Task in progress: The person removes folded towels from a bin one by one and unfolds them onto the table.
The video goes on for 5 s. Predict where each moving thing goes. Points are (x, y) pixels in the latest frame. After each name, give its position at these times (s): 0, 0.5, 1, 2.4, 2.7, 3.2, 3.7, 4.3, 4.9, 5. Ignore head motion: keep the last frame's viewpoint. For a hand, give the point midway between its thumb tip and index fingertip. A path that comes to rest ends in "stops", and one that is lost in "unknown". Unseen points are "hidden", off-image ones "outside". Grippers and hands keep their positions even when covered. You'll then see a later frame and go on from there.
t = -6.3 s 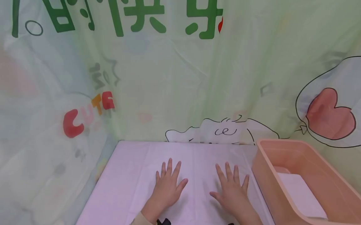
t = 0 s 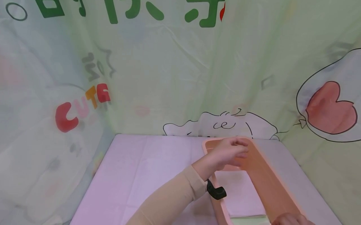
pink plastic bin: (251, 181) (246, 182) (245, 184) stops
left hand: (258, 148) (256, 153) (256, 152) (240, 171) (236, 174) (237, 174) (230, 177) (238, 172) (246, 171) (247, 171)
right hand: outside outside outside outside outside outside outside outside (270, 224) (270, 224)

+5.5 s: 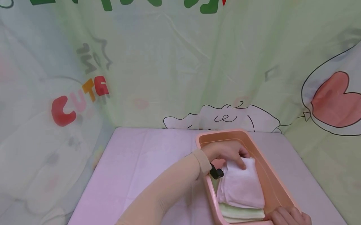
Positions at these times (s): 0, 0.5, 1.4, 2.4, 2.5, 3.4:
pink plastic bin: (244, 178) (243, 178) (246, 178) (254, 180) (256, 180) (276, 176)
white towel: (241, 183) (245, 180) (247, 163) (248, 156) (246, 156) (203, 162)
left hand: (253, 167) (257, 163) (255, 149) (250, 141) (248, 140) (207, 150)
right hand: (271, 218) (272, 217) (273, 220) (281, 220) (282, 220) (300, 217)

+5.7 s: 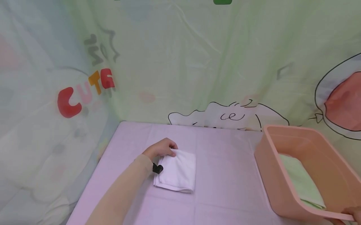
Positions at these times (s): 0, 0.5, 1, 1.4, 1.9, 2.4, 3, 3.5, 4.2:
left hand: (184, 155) (184, 152) (183, 145) (183, 147) (177, 157) (175, 168) (172, 178) (168, 183) (169, 189)

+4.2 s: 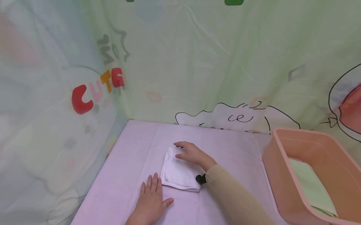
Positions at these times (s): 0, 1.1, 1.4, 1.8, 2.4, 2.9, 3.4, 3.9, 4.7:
white towel: (181, 169) (182, 169) (183, 168) (185, 169) (190, 172) (195, 173) (197, 173) (200, 173) (201, 174)
right hand: (183, 150) (190, 148) (197, 148) (206, 150) (218, 153) (227, 158) (232, 160) (237, 161) (228, 154)

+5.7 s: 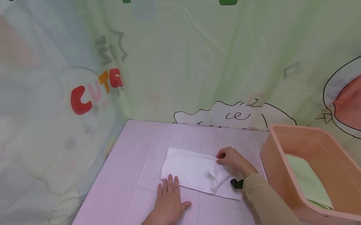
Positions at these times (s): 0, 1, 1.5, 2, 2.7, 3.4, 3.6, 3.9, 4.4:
white towel: (200, 173) (200, 175) (198, 176) (195, 176) (189, 177) (184, 175) stops
left hand: (192, 188) (184, 174) (183, 165) (182, 159) (183, 151) (185, 145) (185, 145) (185, 144) (174, 147)
right hand: (225, 161) (227, 167) (226, 173) (223, 176) (216, 183) (208, 187) (207, 187) (207, 186) (206, 172)

